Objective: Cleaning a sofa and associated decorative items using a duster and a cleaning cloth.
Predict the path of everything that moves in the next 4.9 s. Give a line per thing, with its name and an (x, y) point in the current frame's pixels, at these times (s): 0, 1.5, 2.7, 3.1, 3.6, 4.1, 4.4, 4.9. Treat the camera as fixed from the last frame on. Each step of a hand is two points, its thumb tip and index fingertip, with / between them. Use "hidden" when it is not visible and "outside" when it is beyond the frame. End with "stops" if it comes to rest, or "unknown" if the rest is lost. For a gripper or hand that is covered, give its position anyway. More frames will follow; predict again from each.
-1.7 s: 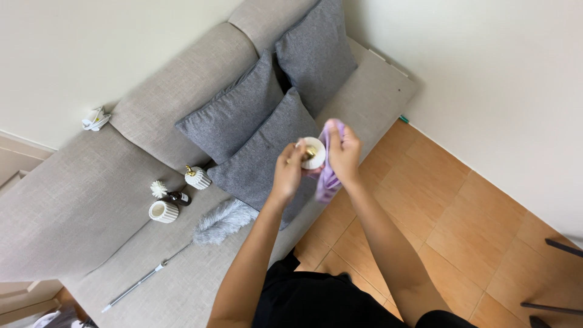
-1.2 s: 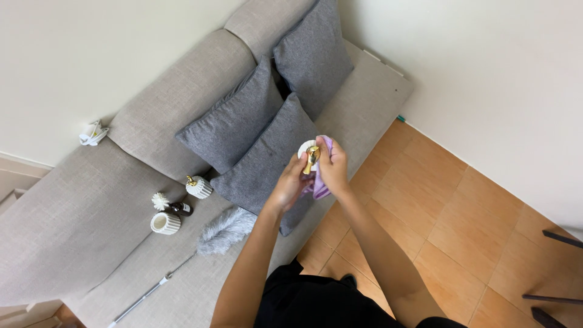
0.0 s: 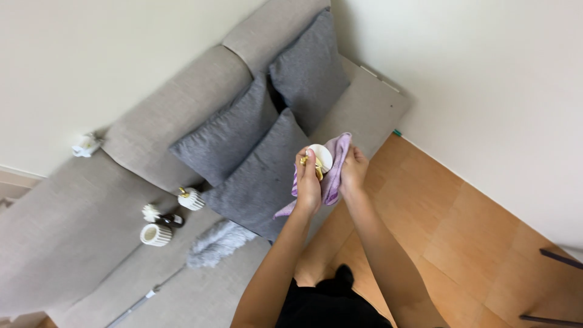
white lid with gold ornament: (318, 159) (396, 184) (218, 227) (199, 224) (199, 223) (210, 217) stops
purple striped cleaning cloth: (332, 175) (432, 185) (237, 271) (216, 240) (232, 242) (233, 242) (220, 248) (183, 265)
left hand: (306, 151)/(314, 148) (389, 174)/(398, 170) (221, 234)/(205, 222) (203, 228)/(190, 223) (199, 219)/(197, 228) (203, 227)/(195, 229) (178, 230)/(154, 234) (172, 245)/(148, 241)
right hand: (348, 143)/(339, 145) (425, 202)/(425, 181) (229, 211)/(224, 221) (205, 213)/(207, 210) (219, 225)/(227, 228) (222, 227)/(229, 230) (220, 233)/(219, 232) (188, 253)/(194, 244)

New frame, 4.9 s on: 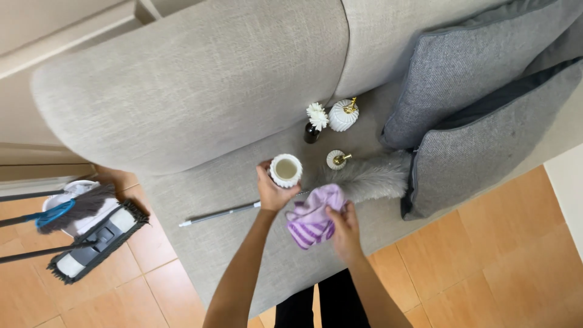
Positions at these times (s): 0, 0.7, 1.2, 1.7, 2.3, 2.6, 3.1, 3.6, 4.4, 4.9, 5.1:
purple striped cleaning cloth: (313, 217) outside outside outside outside outside outside outside outside outside outside
open white ribbed jar: (285, 171) (385, 269) outside outside outside outside outside outside outside outside outside
left hand: (298, 181)/(271, 160) (400, 263)/(399, 232) outside outside outside outside outside outside outside outside outside
right hand: (330, 207)/(333, 198) outside outside outside outside outside outside outside outside outside outside

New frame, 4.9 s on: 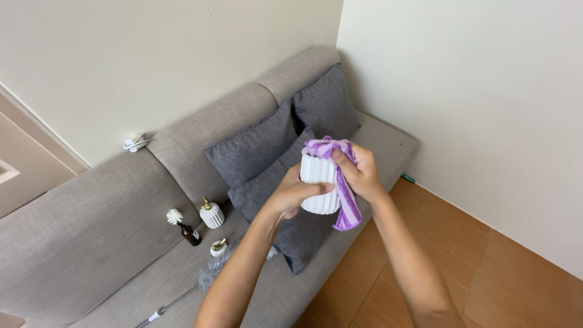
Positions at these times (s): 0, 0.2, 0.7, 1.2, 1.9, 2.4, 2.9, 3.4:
purple striped cleaning cloth: (342, 179) (332, 170) (327, 151) (310, 138) (291, 148) (313, 163) (322, 169) (313, 163)
open white ribbed jar: (319, 182) (311, 172) (305, 158) (293, 153) (271, 134) (297, 168) (302, 171) (297, 170)
left hand: (330, 189)/(328, 168) (314, 153)/(319, 152) (300, 129)/(299, 140) (287, 120)/(291, 128) (250, 120)/(272, 129) (284, 138)/(296, 141) (289, 143)/(305, 157) (306, 157)/(298, 155)
right hand: (332, 156)/(328, 156) (328, 144)/(319, 146) (319, 153)/(323, 124) (308, 138)/(307, 109) (292, 162)/(286, 138) (299, 136)/(295, 144) (310, 135)/(302, 143) (318, 148)/(309, 147)

